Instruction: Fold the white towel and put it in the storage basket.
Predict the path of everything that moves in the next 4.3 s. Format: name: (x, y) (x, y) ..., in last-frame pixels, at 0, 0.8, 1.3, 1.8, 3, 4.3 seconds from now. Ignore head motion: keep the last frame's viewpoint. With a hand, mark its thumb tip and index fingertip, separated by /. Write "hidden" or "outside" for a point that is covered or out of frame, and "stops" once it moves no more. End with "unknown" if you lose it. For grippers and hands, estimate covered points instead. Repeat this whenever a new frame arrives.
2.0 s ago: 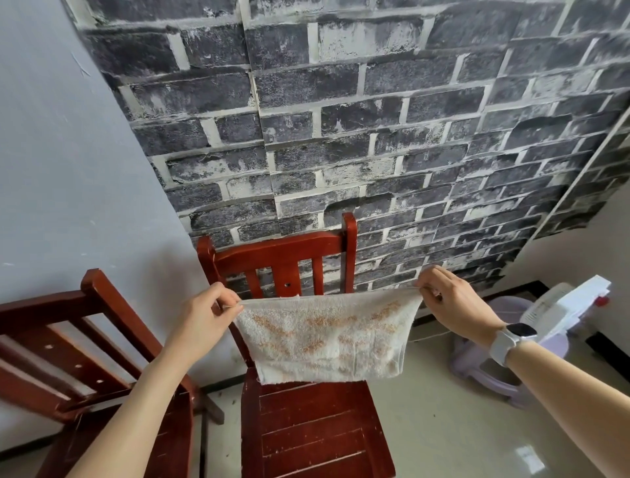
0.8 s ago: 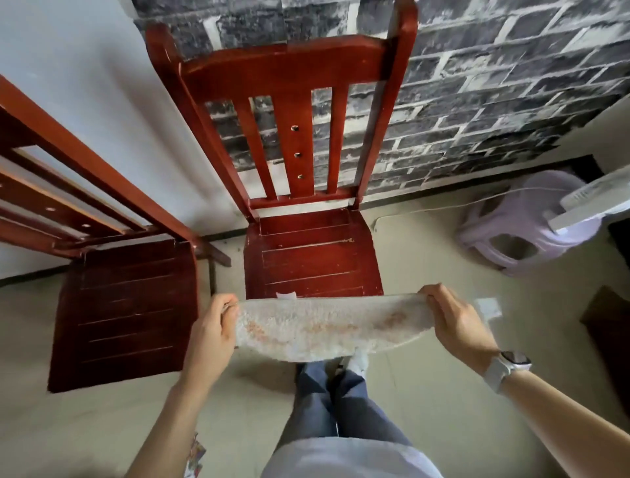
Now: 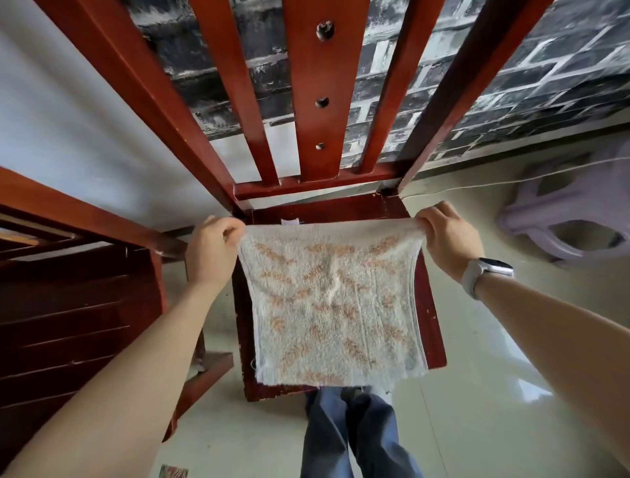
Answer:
white towel with orange leaf pattern: (333, 299) (332, 309) (335, 320) (333, 319) (334, 312) (289, 319)
left hand: (236, 227)/(242, 225) (248, 345)/(249, 346) (251, 364)/(252, 371) (291, 350)/(286, 328) (324, 321)/(313, 283) (272, 326)/(266, 328)
right hand: (424, 215)/(419, 214) (428, 341)/(421, 333) (428, 358)/(422, 358) (387, 352)/(379, 334) (416, 313)/(419, 301) (307, 292)/(298, 281)

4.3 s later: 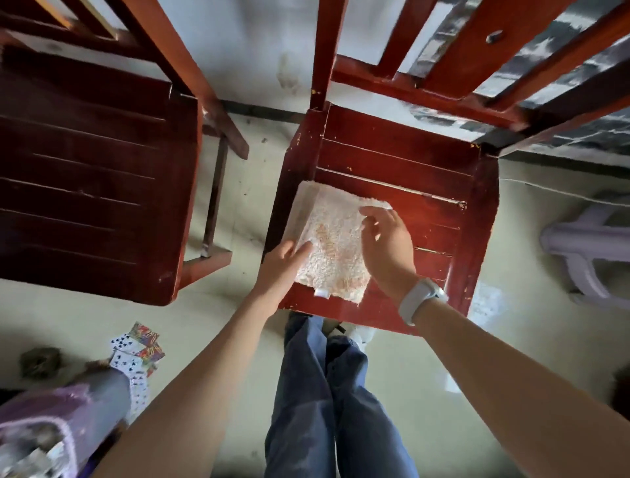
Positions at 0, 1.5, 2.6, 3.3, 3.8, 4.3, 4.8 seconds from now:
white towel with orange leaf pattern: (334, 240) (329, 233) (345, 265) (357, 266) (629, 396) outside hidden
left hand: (313, 241)/(298, 240) (321, 260)/(304, 191) (320, 232)/(314, 236) (340, 230)/(346, 224) outside/(606, 286) unknown
right hand: (371, 219)/(362, 204) (337, 251)/(339, 211) (445, 240)/(440, 234) (387, 278)/(389, 284) outside unknown

